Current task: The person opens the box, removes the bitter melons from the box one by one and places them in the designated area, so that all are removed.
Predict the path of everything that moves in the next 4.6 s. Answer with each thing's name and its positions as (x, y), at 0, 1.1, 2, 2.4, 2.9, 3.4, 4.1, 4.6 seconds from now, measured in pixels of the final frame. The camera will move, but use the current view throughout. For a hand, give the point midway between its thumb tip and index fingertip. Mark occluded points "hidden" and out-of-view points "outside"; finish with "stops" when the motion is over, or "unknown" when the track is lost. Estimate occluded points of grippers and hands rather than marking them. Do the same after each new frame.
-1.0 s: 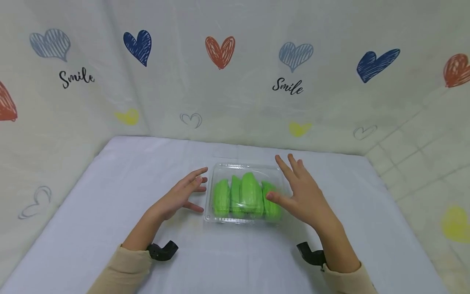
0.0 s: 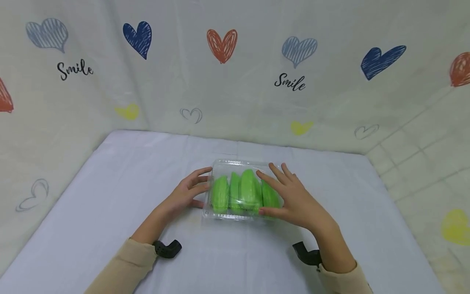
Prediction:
left hand: (217, 177) (215, 185) stops
right hand: (265, 194) (257, 204) (259, 204) (261, 205) (262, 205) (262, 205) (263, 204) (265, 202)

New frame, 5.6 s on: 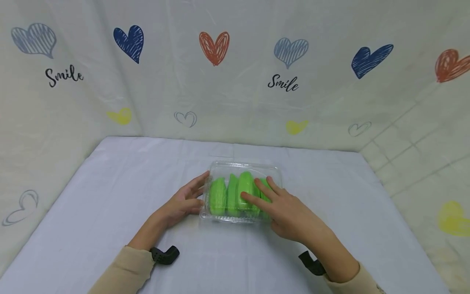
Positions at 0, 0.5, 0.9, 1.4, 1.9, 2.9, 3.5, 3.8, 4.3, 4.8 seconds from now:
left hand: (213, 188) (213, 188) (211, 191) (216, 199) (221, 197) (218, 196) (214, 191) (215, 189) stops
right hand: (267, 204) (257, 205) (252, 203) (251, 204) (251, 204) (252, 203) (258, 195) (259, 191) (260, 185) (266, 181)

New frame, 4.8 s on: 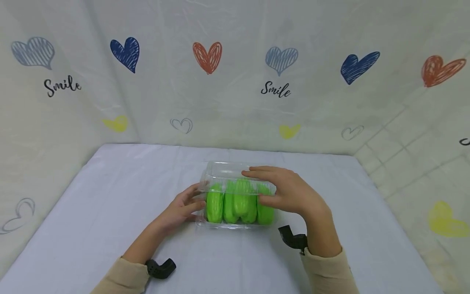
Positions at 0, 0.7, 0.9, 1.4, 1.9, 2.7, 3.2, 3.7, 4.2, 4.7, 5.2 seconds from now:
right hand: (258, 185) (274, 169) (279, 162) (284, 155) (289, 152) (289, 154) (288, 155) (285, 156) (284, 158) (281, 160) (279, 161)

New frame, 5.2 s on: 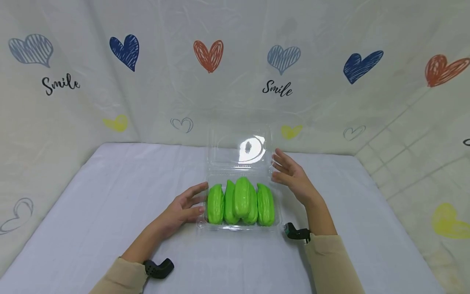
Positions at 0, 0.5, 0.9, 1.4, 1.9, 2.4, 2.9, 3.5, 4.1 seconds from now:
right hand: (281, 161) (279, 163) (279, 165) (277, 166) (285, 160) (283, 157) (268, 166) (255, 174) (247, 182)

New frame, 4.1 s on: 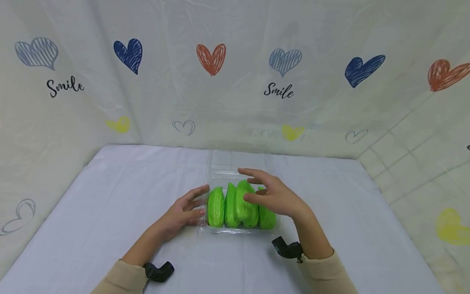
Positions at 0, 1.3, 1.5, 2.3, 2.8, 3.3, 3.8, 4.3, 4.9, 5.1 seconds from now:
green bitter melon: (244, 200) (243, 200) (243, 199) (243, 199) (244, 197) (250, 191) (256, 186) (262, 181) (268, 179) (271, 178)
right hand: (248, 185) (241, 195) (240, 196) (242, 200) (242, 197) (250, 192) (257, 185) (264, 180) (271, 177) (274, 175)

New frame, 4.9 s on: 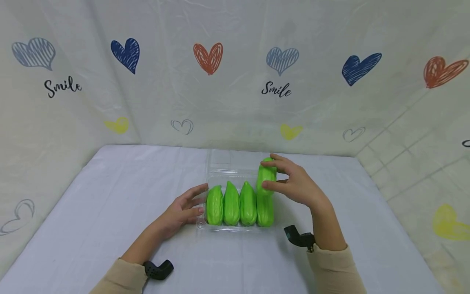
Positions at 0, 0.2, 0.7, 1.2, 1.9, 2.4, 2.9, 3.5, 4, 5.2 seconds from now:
green bitter melon: (267, 177) (269, 176) (275, 172) (278, 171) (282, 171) (284, 171) (287, 171) (292, 169) (293, 166) (287, 165)
right hand: (269, 175) (271, 174) (278, 170) (281, 169) (285, 169) (287, 169) (289, 169) (295, 168) (296, 164) (289, 164)

